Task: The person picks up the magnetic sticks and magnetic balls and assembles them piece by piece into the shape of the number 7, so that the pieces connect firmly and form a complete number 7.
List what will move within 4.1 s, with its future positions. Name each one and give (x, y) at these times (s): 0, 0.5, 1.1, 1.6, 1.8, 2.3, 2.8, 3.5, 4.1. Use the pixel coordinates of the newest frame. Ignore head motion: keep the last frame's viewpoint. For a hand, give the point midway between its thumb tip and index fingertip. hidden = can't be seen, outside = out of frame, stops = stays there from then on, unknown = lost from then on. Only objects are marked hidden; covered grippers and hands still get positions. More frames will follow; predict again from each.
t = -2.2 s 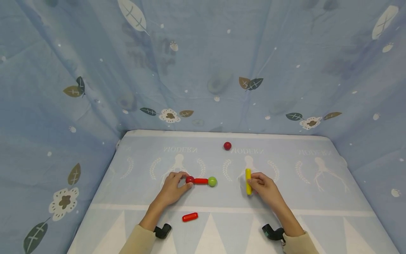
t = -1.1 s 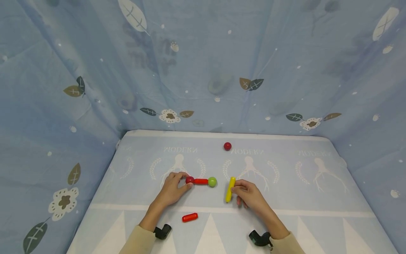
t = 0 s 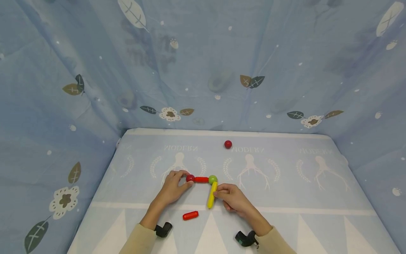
left hand: (190, 180) (190, 180) (190, 181) (190, 180) (190, 179) (189, 189) (193, 215) stops

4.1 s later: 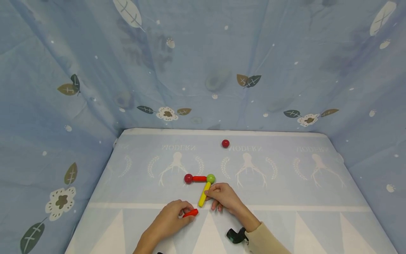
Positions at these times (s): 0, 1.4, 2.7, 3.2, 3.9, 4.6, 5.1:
left hand: (192, 216) (196, 219) (191, 206) (191, 212) (194, 215) (196, 213) (197, 212)

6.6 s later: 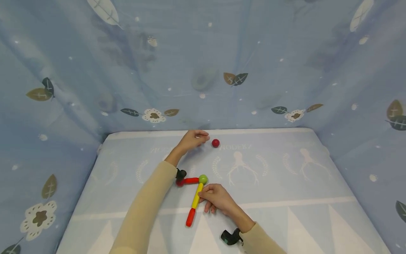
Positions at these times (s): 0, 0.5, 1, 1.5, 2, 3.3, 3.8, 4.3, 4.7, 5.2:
red magnetic ball: (216, 143) (216, 143) (215, 143) (209, 148) (195, 175) (181, 229) stops
left hand: (207, 136) (214, 142) (215, 142) (208, 149) (194, 176) (182, 232) (182, 234) (182, 234) (180, 223) (179, 184)

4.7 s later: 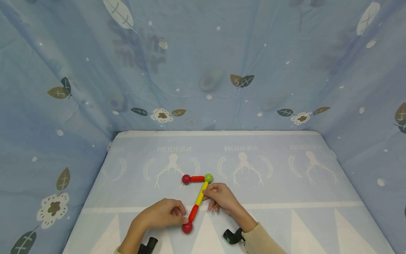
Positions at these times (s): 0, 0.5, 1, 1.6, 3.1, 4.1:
long yellow magnetic stick: (202, 194) (202, 193) (202, 193) (202, 193) (218, 171) (221, 169)
short red magnetic stick: (193, 214) (193, 214) (193, 214) (193, 214) (213, 189) (217, 186)
red magnetic ball: (187, 227) (187, 227) (187, 227) (187, 227) (210, 201) (213, 198)
red magnetic ball: (186, 179) (186, 179) (186, 179) (186, 178) (201, 160) (204, 158)
short red magnetic stick: (197, 179) (197, 179) (197, 179) (197, 179) (212, 159) (215, 157)
green magnetic ball: (209, 178) (209, 178) (209, 178) (209, 178) (222, 158) (225, 156)
left hand: (185, 219) (184, 182) (186, 177) (187, 180) (202, 161) (205, 158)
right hand: (201, 194) (201, 194) (201, 194) (202, 194) (217, 172) (220, 170)

